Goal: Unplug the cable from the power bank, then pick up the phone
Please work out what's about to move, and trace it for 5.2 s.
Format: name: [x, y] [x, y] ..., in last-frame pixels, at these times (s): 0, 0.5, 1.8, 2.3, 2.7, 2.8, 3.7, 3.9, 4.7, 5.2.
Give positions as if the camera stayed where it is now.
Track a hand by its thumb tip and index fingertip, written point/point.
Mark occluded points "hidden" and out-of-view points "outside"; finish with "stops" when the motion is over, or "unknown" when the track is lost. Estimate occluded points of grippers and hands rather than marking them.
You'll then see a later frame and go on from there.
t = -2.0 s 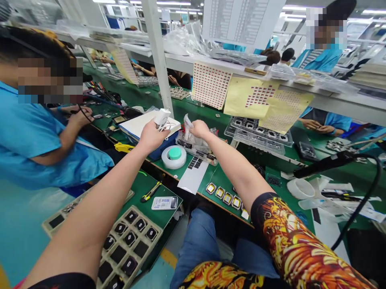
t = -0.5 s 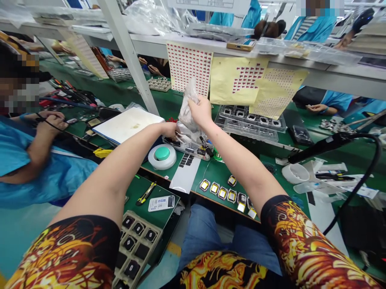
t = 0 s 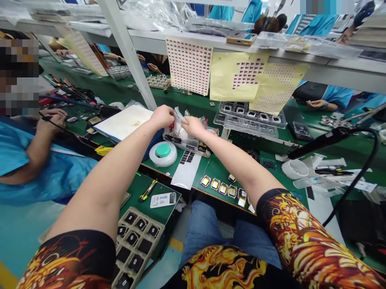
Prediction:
crumpled clear plastic bag: [183, 128] [185, 128] [196, 131] stops
left hand: [174, 121]/[176, 120] [172, 125]/[173, 124] [228, 252]/[225, 257] [228, 247]/[226, 249] unknown

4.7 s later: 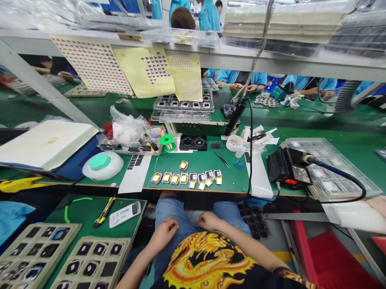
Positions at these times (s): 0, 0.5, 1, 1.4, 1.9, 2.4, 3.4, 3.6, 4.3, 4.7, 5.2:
smartphone in yellow case: [130, 37] [130, 37] [130, 37] [135, 36] [130, 34] [101, 33] [218, 194] [217, 196] [212, 195] [211, 195] [209, 196]
left hand: [177, 226]/[178, 229] [175, 238]/[175, 243] [131, 53]/[99, 40] [148, 42]/[124, 37] [140, 39]/[122, 33] [100, 52]/[75, 37] [202, 209]/[205, 202] [216, 218]/[214, 204] [212, 214]/[210, 204] [211, 215]/[209, 205] [201, 202]/[208, 201]
right hand: [201, 224]/[199, 224] [203, 223]/[202, 225] [202, 222]/[200, 223] [202, 221]/[202, 223] [202, 221]/[201, 222] [202, 222]/[201, 222] [241, 167]/[211, 168] [237, 168]/[208, 172] [237, 170]/[208, 171] [235, 169]/[206, 171] [230, 169]/[202, 173]

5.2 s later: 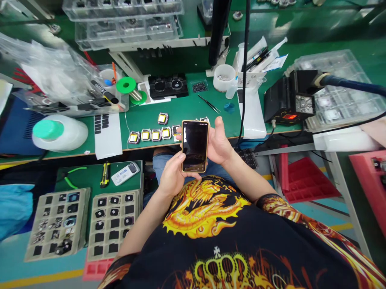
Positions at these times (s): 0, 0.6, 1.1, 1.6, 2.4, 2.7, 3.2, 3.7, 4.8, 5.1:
smartphone in yellow case: [195, 146] [192, 147] [157, 149] [136, 149] [140, 147] [140, 148] [137, 150] [139, 148] stops
left hand: [186, 153]/[196, 151] [180, 150]/[195, 151] [140, 155]/[161, 149] [128, 158]/[139, 146] [144, 162]/[145, 149] [146, 162]/[145, 149] [150, 161]/[144, 152] [146, 163]/[145, 149] [141, 162]/[144, 149] [141, 161]/[144, 150]
right hand: [217, 111]/[183, 122] [211, 112]/[180, 126] [189, 139]/[175, 140] [200, 172]/[202, 169] [197, 170]/[199, 167] stops

